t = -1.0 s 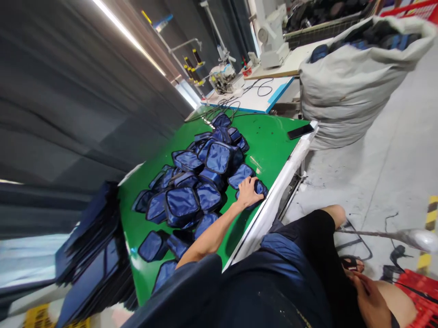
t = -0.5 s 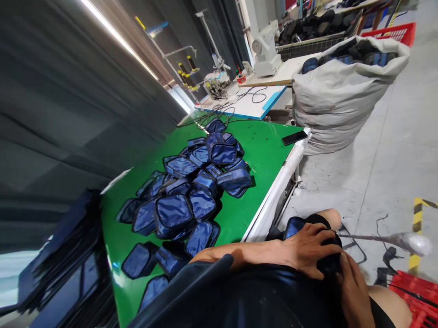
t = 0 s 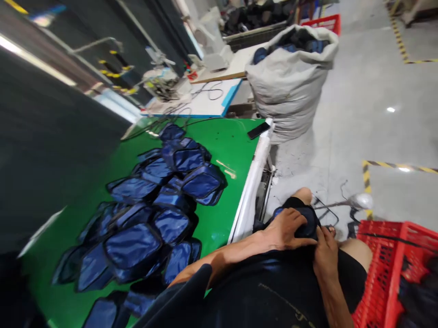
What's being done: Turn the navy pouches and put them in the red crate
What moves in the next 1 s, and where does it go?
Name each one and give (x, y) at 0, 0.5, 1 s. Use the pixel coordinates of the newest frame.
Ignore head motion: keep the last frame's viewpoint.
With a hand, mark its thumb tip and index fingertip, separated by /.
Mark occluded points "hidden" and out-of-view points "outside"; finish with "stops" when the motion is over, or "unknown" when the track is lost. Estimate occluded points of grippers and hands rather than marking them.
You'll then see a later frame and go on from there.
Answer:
navy pouch: (303, 221) (351, 228) (369, 245)
left hand: (318, 248)/(307, 229) (349, 241)/(330, 246) unknown
right hand: (319, 227)/(314, 227) (365, 240)/(355, 241) (404, 264)/(391, 266)

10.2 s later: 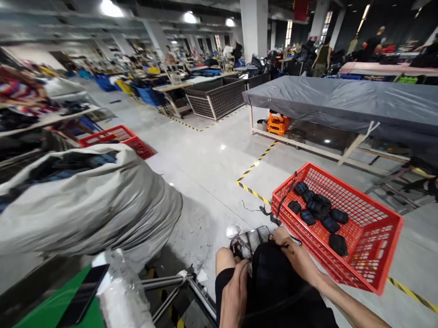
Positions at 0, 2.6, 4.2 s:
navy pouch: hidden outside (258, 276)
left hand: (247, 269)/(248, 262) outside (257, 303)/(258, 317)

